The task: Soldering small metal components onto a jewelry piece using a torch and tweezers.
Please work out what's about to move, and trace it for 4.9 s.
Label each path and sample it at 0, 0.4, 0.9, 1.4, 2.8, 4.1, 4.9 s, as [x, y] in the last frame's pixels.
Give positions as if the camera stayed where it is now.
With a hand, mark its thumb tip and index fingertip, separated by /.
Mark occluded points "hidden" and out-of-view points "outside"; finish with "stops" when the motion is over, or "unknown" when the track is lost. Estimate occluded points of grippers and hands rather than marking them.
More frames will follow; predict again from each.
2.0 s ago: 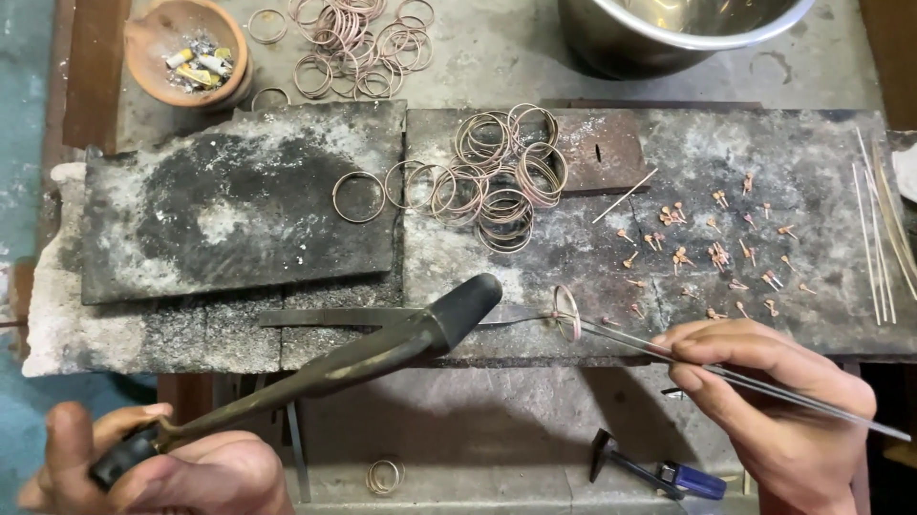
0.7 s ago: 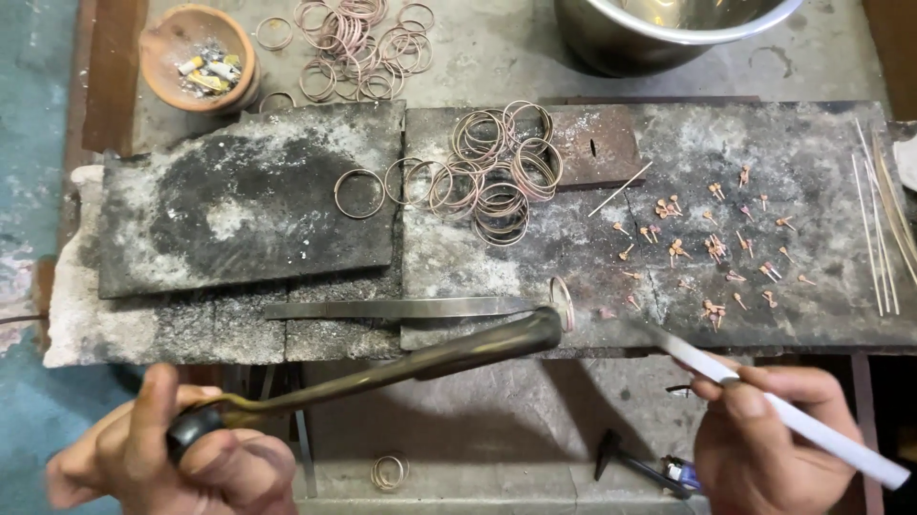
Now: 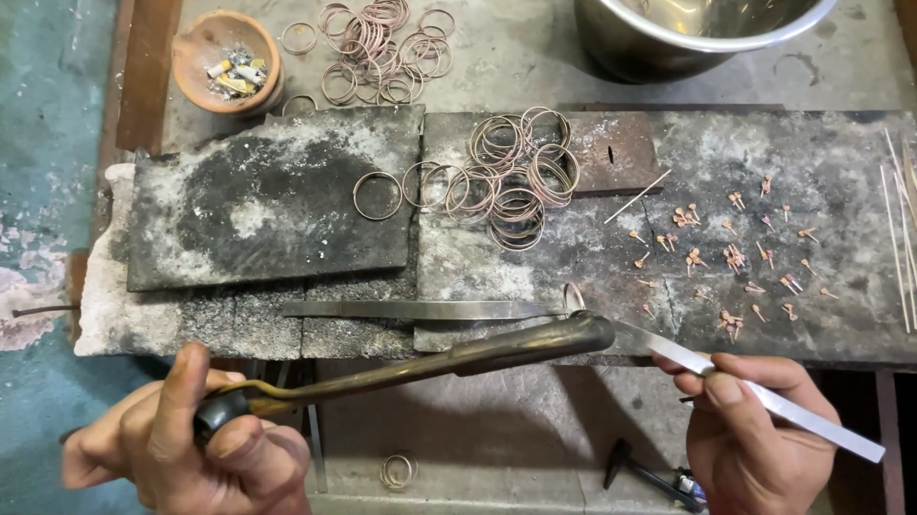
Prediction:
pointed steel tweezers: [745, 389] [739, 405] [739, 404] [736, 407] [730, 400] stops
right hand: [719, 385]/[727, 367] [713, 397]/[729, 386] [713, 397]/[727, 385] stops

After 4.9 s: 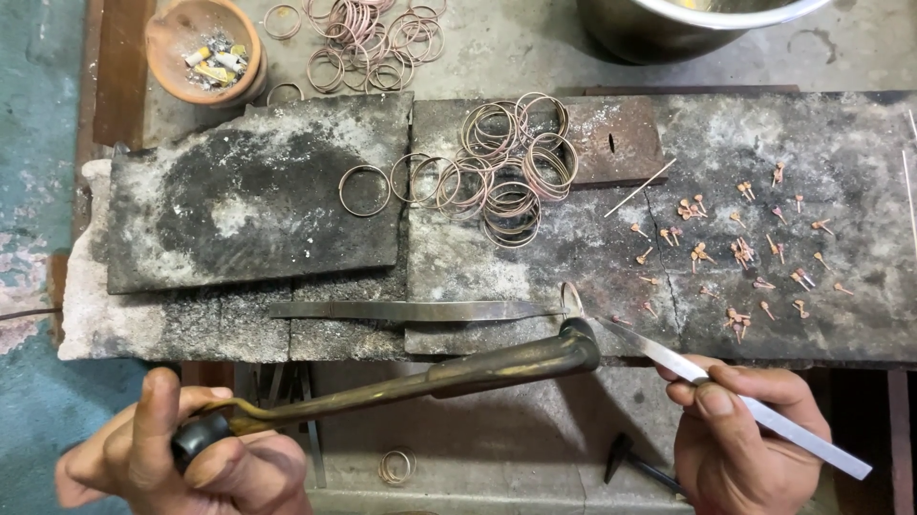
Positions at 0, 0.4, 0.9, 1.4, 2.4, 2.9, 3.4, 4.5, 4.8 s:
brass gas torch: [394, 388] [395, 388] [394, 396] [396, 394] [394, 396] [343, 369] [346, 367] [399, 399] [401, 399]
left hand: [203, 454]/[159, 371] [206, 455]/[164, 371] [232, 450]/[225, 436] [216, 451]/[160, 376] [235, 439]/[226, 441] [172, 481]/[101, 409] [170, 472]/[105, 394] [252, 449]/[212, 443] [260, 450]/[214, 441]

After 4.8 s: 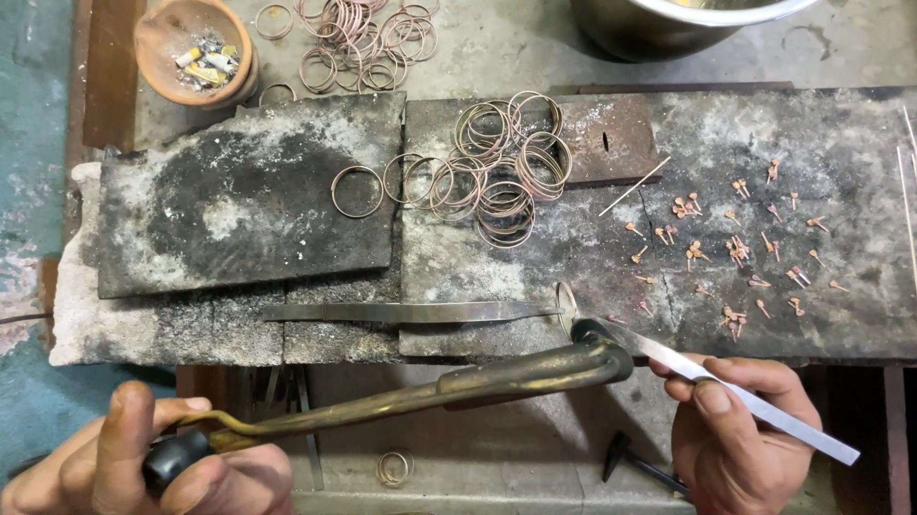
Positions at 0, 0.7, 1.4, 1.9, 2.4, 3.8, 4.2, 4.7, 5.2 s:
left hand: [255, 454]/[207, 445] [244, 453]/[207, 446] [225, 453]/[211, 440] [235, 458]/[206, 449] [237, 458]/[208, 452] [252, 450]/[209, 440] [257, 452]/[209, 443] [248, 450]/[211, 444] [231, 450]/[211, 439]

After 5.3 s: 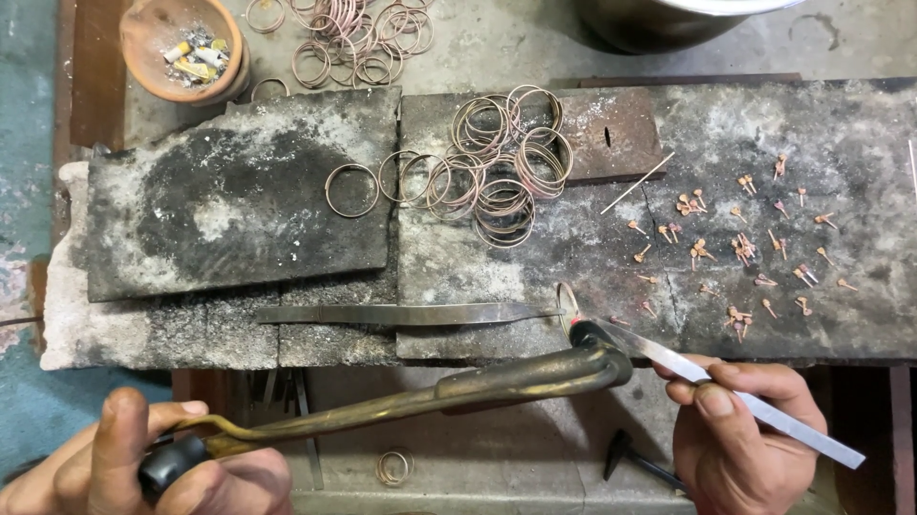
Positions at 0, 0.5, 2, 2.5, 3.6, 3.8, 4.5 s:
brass gas torch: [394, 402] [394, 403] [398, 404] [397, 403] [360, 386] [347, 385] [382, 420]
left hand: [238, 455]/[204, 452] [230, 463]/[197, 452] [235, 458]/[205, 447] [235, 457]/[208, 448] [231, 445]/[85, 407] [215, 457]/[97, 411] [236, 458]/[125, 386]
right hand: [709, 396]/[725, 377] [709, 394]/[726, 378] [707, 396]/[727, 379] [707, 397]/[725, 379] [709, 397]/[726, 378] [732, 400]/[732, 375] [719, 402]/[728, 378]

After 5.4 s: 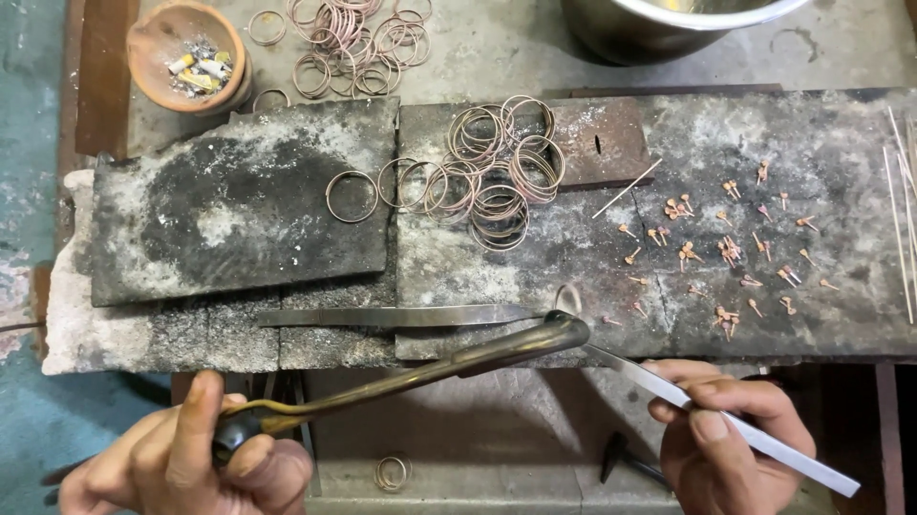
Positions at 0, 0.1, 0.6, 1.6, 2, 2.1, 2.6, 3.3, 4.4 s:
brass gas torch: [405, 379] [408, 377] [393, 377] [320, 233] [544, 179] [568, 191] [565, 173] [567, 188] [568, 198]
pointed steel tweezers: [722, 419] [721, 417] [717, 412] [715, 407] [713, 395] [729, 407] [638, 464] [702, 385] [716, 370]
copper-colored ring with setting: [569, 303] [572, 305] [568, 302] [561, 310] [561, 310] [563, 310] [553, 321] [564, 304] [562, 309]
left hand: [244, 443]/[204, 374] [243, 439]/[207, 373] [226, 448]/[192, 372] [169, 351]/[114, 311] [434, 342]/[422, 287] [431, 333]/[425, 296] [426, 331]/[423, 299] [433, 328]/[427, 298] [441, 331]/[432, 301]
right hand: [707, 420]/[703, 396] [704, 420]/[700, 396] [700, 415]/[707, 391] [670, 391]/[689, 370] [658, 369]/[667, 358] [673, 374]/[682, 366] [610, 420]/[623, 418] [683, 369]/[673, 355] [689, 354]/[679, 345]

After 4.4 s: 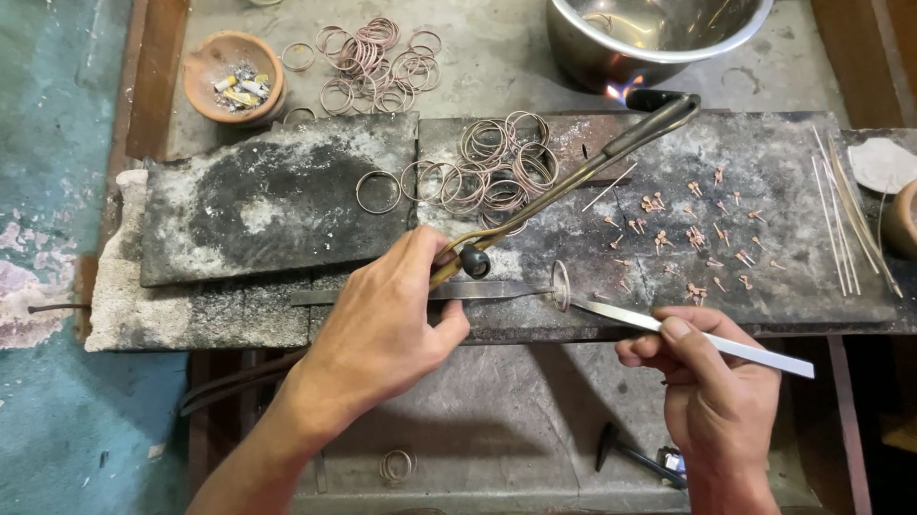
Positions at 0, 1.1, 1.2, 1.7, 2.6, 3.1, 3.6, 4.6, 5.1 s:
brass gas torch: [565, 186] [409, 372] [409, 374] [412, 371] [350, 318] [406, 347] [409, 351] stops
pointed steel tweezers: [692, 336] [640, 425] [640, 424] [631, 427] [734, 261] [709, 347] [710, 354] stops
left hand: [458, 302]/[450, 275] [275, 431]/[228, 397] [277, 429]/[234, 396] [278, 426]/[242, 394] [206, 418]/[169, 367] [259, 415]/[220, 344] [257, 403]/[214, 341] [257, 406]/[211, 344] [250, 395]/[212, 333]
right hand: [669, 323]/[661, 317] [624, 415]/[639, 399] [624, 417]/[640, 399] [613, 416]/[630, 405] [691, 239]/[698, 227] [694, 355]/[709, 332] [692, 361]/[707, 340] [692, 369]/[710, 350] [689, 368]/[709, 349]

